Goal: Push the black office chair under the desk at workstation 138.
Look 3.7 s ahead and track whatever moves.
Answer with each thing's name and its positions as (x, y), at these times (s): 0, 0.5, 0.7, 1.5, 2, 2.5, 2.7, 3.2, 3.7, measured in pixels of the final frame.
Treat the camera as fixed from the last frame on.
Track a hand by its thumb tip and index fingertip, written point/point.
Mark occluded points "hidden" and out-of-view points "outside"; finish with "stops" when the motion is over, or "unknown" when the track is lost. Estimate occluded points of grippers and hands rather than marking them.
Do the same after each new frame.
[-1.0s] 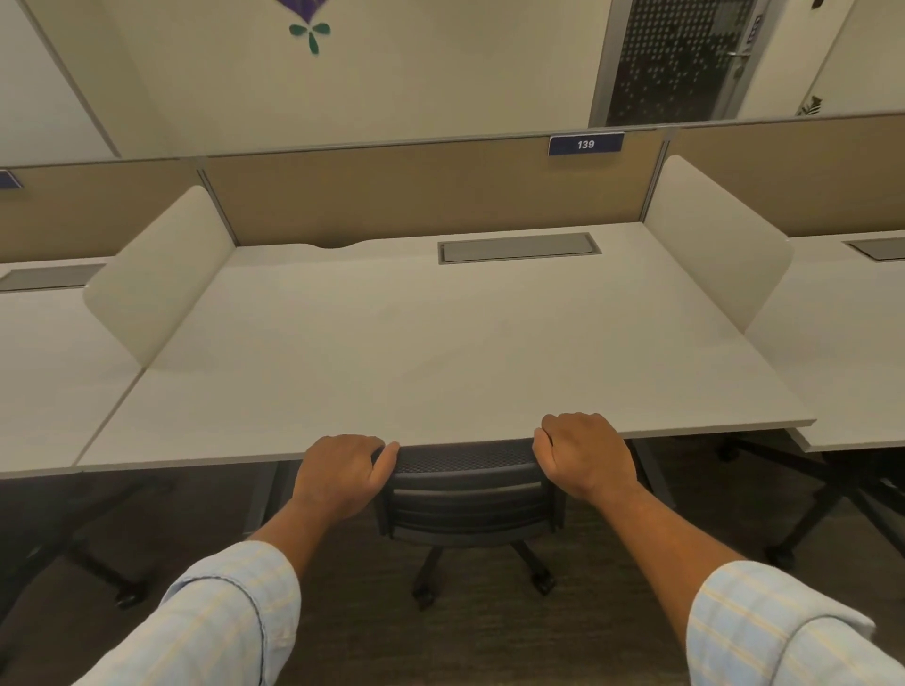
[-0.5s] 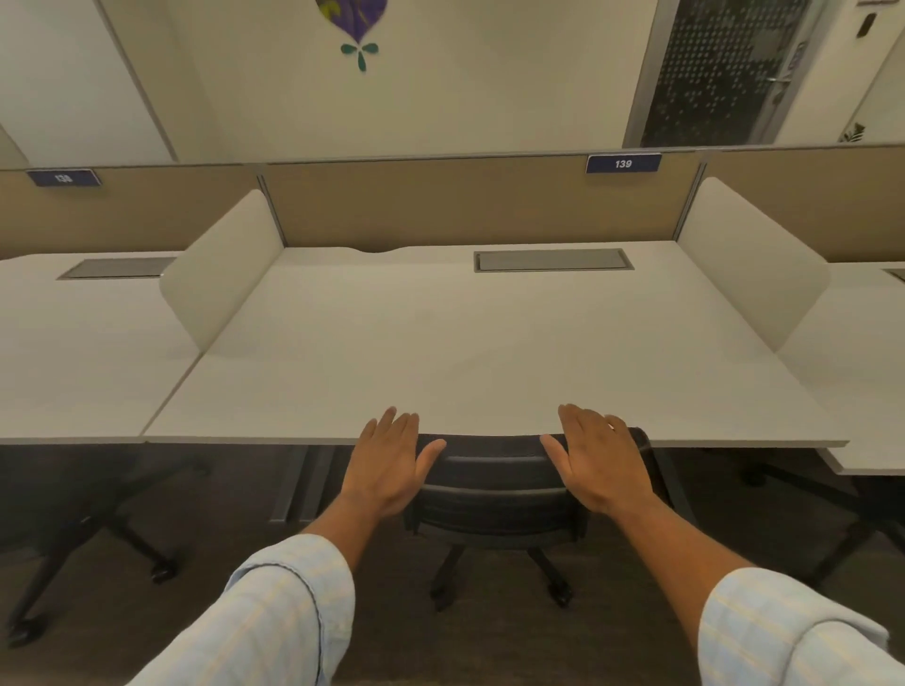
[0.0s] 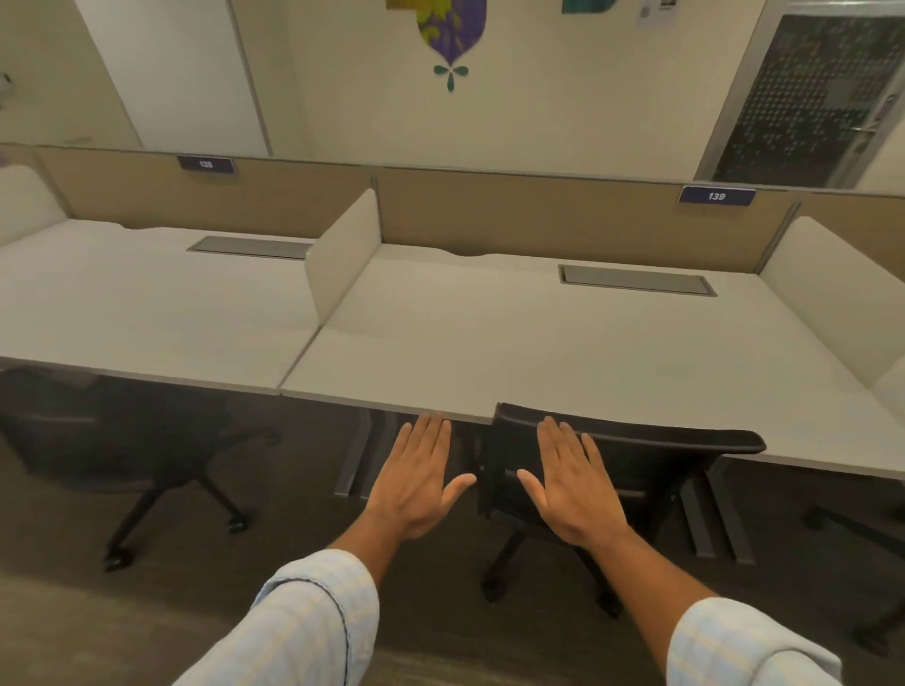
black office chair: (113, 431) (113, 431) (113, 431) (113, 431) (113, 431) (113, 431) (120, 445) (124, 447) (135, 437)
left hand: (465, 473)/(438, 419) (222, 519)/(198, 463) (131, 524)/(110, 468) outside outside outside outside outside outside
right hand: (516, 470)/(539, 424) (278, 510)/(310, 450) (191, 510)/(223, 448) (3, 406)/(36, 365) outside outside outside outside/(5, 373) (1, 342)/(24, 362)

